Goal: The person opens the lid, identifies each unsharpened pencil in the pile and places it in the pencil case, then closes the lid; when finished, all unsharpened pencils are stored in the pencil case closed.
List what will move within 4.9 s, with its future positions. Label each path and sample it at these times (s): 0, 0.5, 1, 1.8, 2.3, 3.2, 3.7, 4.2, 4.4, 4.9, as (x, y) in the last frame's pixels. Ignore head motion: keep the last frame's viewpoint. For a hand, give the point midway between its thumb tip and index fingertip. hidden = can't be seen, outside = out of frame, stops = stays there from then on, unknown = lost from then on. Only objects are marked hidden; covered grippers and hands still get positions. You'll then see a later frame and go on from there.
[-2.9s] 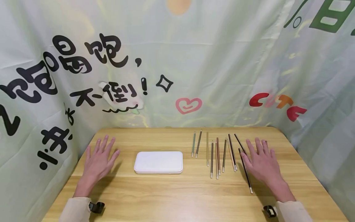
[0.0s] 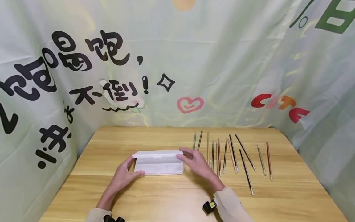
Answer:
white plastic pencil case: (159, 162) (159, 156) (159, 154) stops
red striped pencil: (269, 160) (269, 160) (269, 160) (269, 160) (269, 160) (269, 161) (269, 161) (270, 160) (269, 157) (258, 151)
right hand: (181, 153) (183, 141) (182, 137) (184, 140) (198, 143) (264, 142) (272, 154) (273, 158) (273, 154) (260, 147)

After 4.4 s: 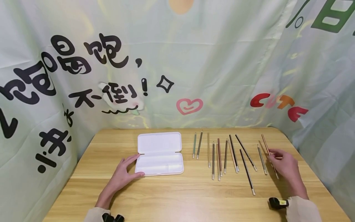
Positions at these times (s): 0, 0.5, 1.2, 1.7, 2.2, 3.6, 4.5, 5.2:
red striped pencil: (270, 157) (258, 150) (222, 149) (202, 152) (182, 154) (159, 164) stops
right hand: (274, 154) (260, 147) (229, 152) (209, 155) (191, 156) (167, 161) (208, 151) (248, 150)

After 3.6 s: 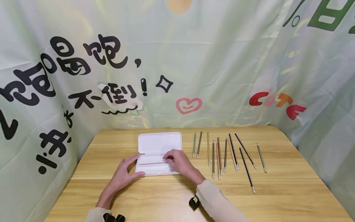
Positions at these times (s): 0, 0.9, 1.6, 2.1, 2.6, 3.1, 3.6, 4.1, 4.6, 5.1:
dark blue pencil: (246, 151) (246, 151) (246, 151) (246, 151) (241, 143) (222, 142) (205, 150) (188, 152) (169, 152) (159, 158)
right hand: (167, 161) (208, 150) (247, 148) (251, 154) (249, 150) (233, 147) (217, 153) (200, 154) (181, 153) (171, 156)

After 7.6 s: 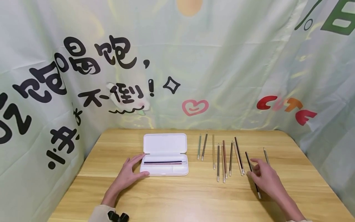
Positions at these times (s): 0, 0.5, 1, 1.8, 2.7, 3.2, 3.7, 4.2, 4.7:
black pencil: (253, 175) (253, 175) (250, 167) (229, 153) (199, 153) (180, 152) (166, 156) (163, 158) (164, 159)
right hand: (253, 166) (256, 170) (254, 164) (232, 154) (206, 154) (190, 155) (178, 157) (174, 159) (177, 157)

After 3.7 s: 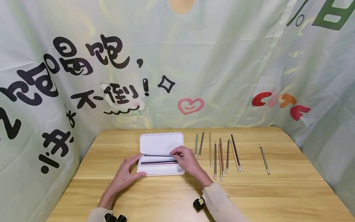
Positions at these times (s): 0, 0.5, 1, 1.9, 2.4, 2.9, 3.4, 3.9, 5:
black and gold pencil: (236, 152) (236, 152) (236, 152) (236, 152) (236, 152) (236, 152) (241, 151) (242, 148) (212, 150)
right hand: (175, 156) (171, 158) (174, 156) (203, 152) (229, 144) (240, 150) (245, 153) (248, 152) (220, 154)

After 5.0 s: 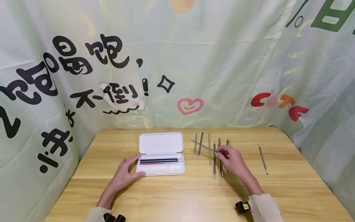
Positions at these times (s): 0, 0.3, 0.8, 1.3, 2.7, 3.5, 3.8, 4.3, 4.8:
black and gold pencil: (211, 150) (200, 154) (183, 153) (170, 152) (161, 158) stops
right hand: (219, 154) (211, 156) (196, 154) (182, 153) (187, 153) (220, 149) (226, 152) (225, 156) (227, 156)

